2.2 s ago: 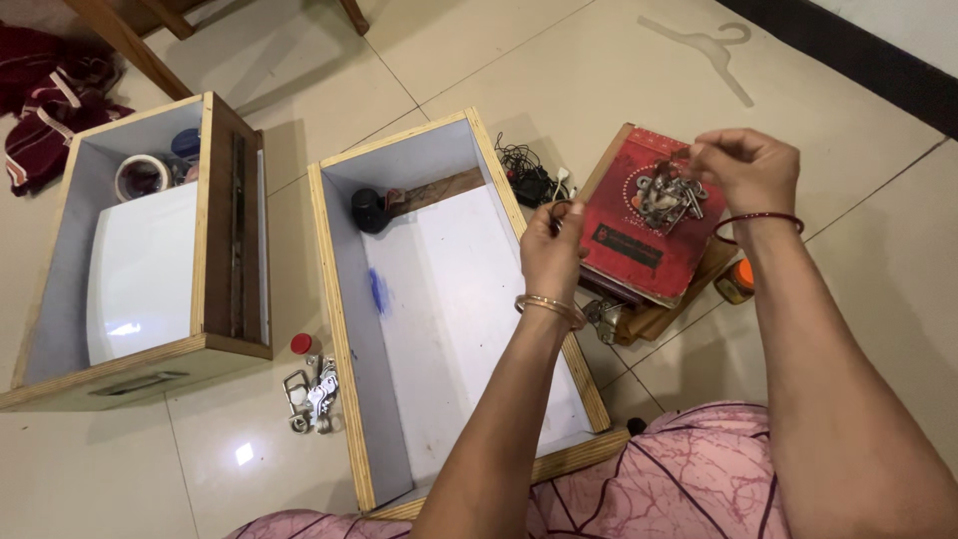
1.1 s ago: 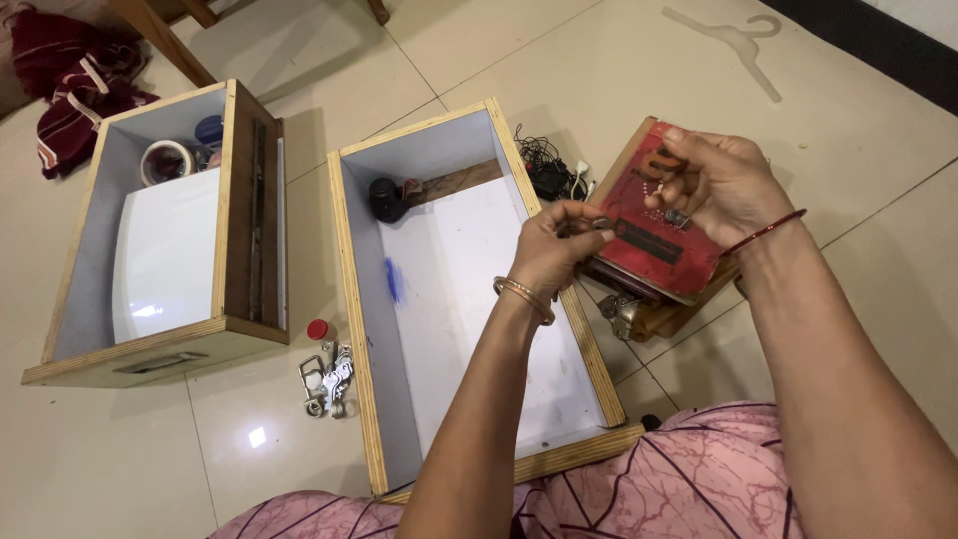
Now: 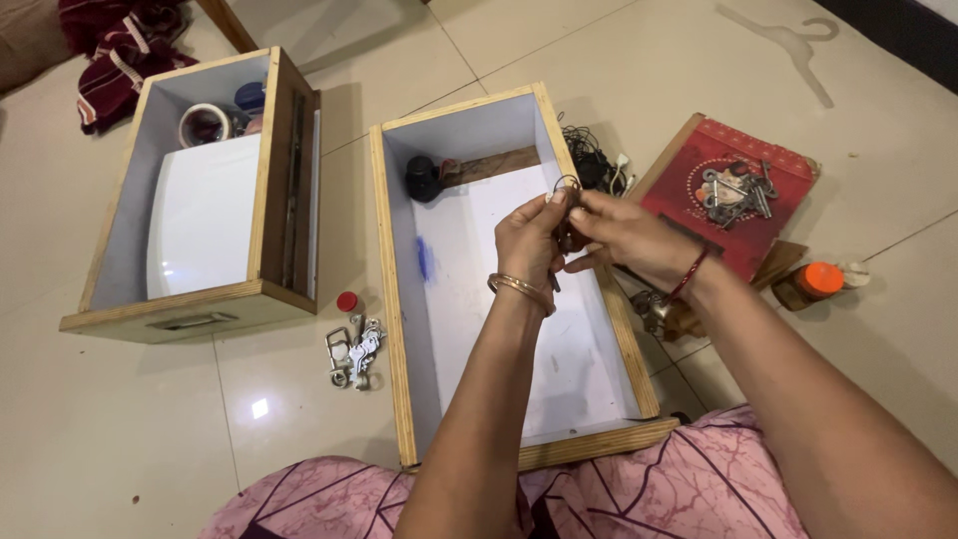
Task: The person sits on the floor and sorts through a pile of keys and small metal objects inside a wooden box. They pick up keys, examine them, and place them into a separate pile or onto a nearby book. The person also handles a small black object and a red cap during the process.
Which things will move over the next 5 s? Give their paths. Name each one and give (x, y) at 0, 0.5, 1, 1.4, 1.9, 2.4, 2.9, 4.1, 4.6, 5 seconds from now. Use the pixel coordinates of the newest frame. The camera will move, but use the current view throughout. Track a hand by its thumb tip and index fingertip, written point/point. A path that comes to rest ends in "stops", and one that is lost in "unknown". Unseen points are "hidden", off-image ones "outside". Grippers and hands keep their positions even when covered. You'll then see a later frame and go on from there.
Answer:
bunch of long keys on a ring: (566, 225) (544, 258) (527, 287) (521, 286) (554, 262) (534, 176) (506, 164) (534, 161) stops
left hand: (560, 192)/(571, 196) (469, 203)/(508, 223) (488, 202)/(504, 214) (439, 260)/(457, 260) (430, 261)/(387, 228) (421, 271)/(384, 230) (418, 270)/(380, 229) (436, 264)/(397, 220) (641, 269)/(619, 215) (682, 258)/(679, 211)
right hand: (578, 212)/(555, 213) (559, 223)/(530, 241) (531, 243)/(513, 266) (524, 288)/(508, 264) (545, 256)/(546, 253) (529, 184)/(542, 170) (507, 189)/(512, 151) (614, 252)/(611, 222) (801, 219)/(803, 193) (730, 218)/(744, 197)

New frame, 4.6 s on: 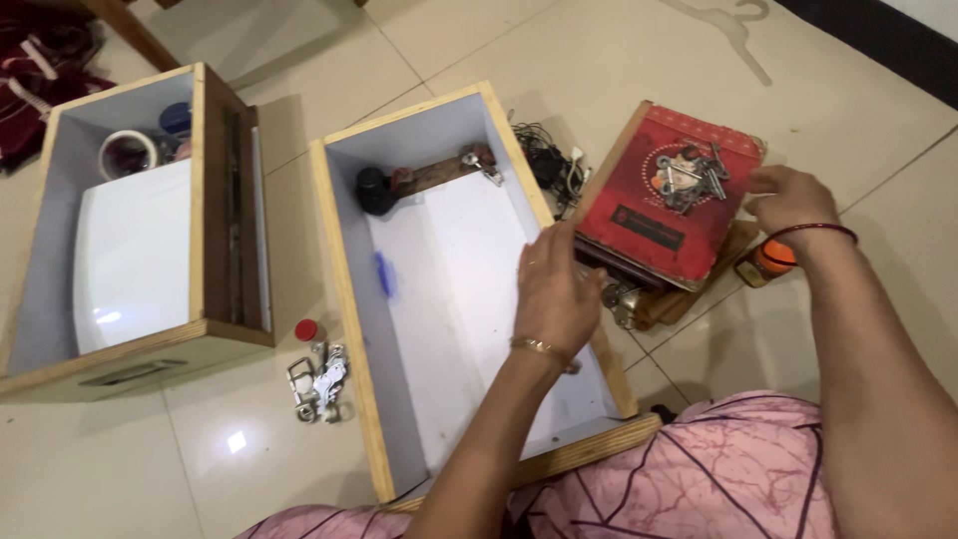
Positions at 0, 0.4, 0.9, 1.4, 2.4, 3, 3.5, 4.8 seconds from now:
bunch of silver keys with rings: (687, 181) (687, 181) (688, 182) (691, 169) (629, 217) (611, 207) (605, 201) (596, 204)
left hand: (598, 275)/(570, 221) (640, 256)/(632, 208) (643, 245)/(643, 214) (639, 236)/(641, 198) (634, 228)/(619, 207) (621, 213)/(611, 209) (614, 205)/(597, 201) (606, 206)/(593, 199)
right hand: (754, 202)/(753, 176) (684, 208)/(696, 185) (672, 202)/(681, 196) (683, 174)/(690, 178) (632, 201)/(628, 200) (753, 173)/(752, 153) (697, 210)/(690, 191) (716, 191)/(711, 183)

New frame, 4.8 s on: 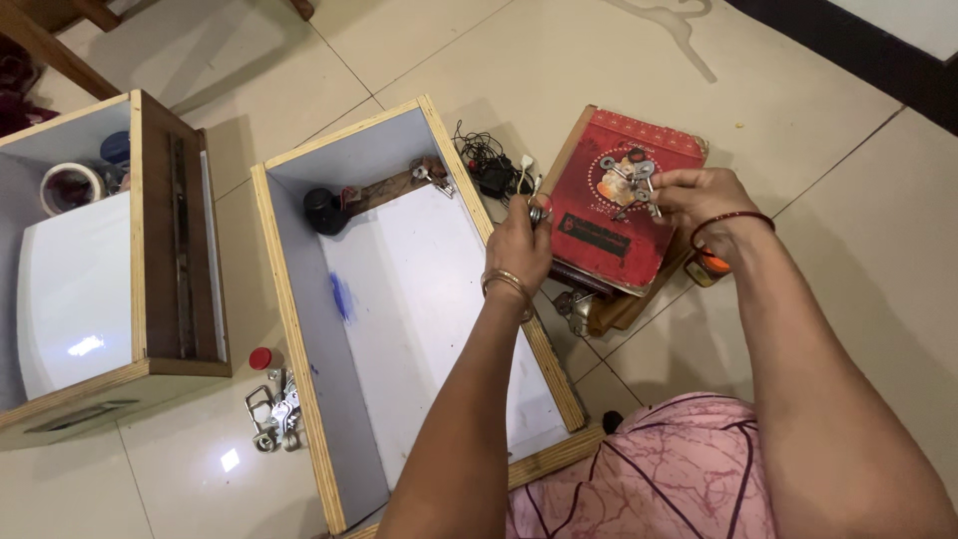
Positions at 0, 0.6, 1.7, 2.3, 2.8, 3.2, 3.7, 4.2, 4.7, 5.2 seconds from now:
left hand: (547, 217)/(534, 210) (557, 217)/(550, 200) (563, 229)/(553, 221) (549, 215)/(542, 204) (553, 214)/(545, 202) (557, 218)/(546, 209) (561, 229)/(542, 205) (565, 229)/(548, 216) (561, 228)/(544, 211) (551, 240)/(546, 219)
right hand: (657, 195)/(652, 187) (608, 208)/(600, 206) (573, 235)/(569, 222) (587, 193)/(591, 187) (561, 200)/(561, 199) (617, 180)/(615, 176) (630, 224)/(630, 207) (635, 213)/(641, 208) (626, 227)/(625, 217) (598, 198)/(601, 181)

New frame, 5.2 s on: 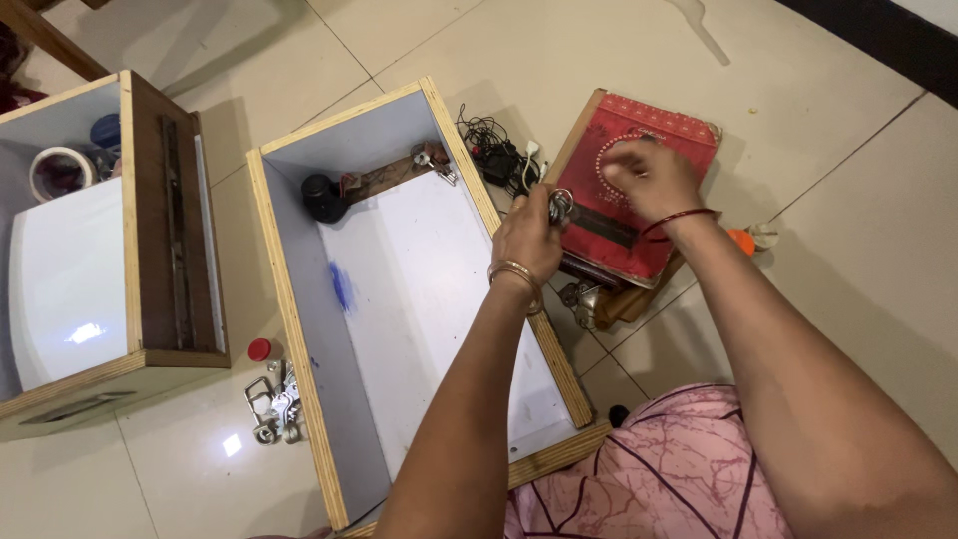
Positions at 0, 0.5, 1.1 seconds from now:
left hand: (556, 223)/(552, 201) (558, 225)/(562, 199) (543, 219)/(543, 183)
right hand: (605, 179)/(608, 162) (620, 205)/(632, 192) (574, 221)/(571, 217)

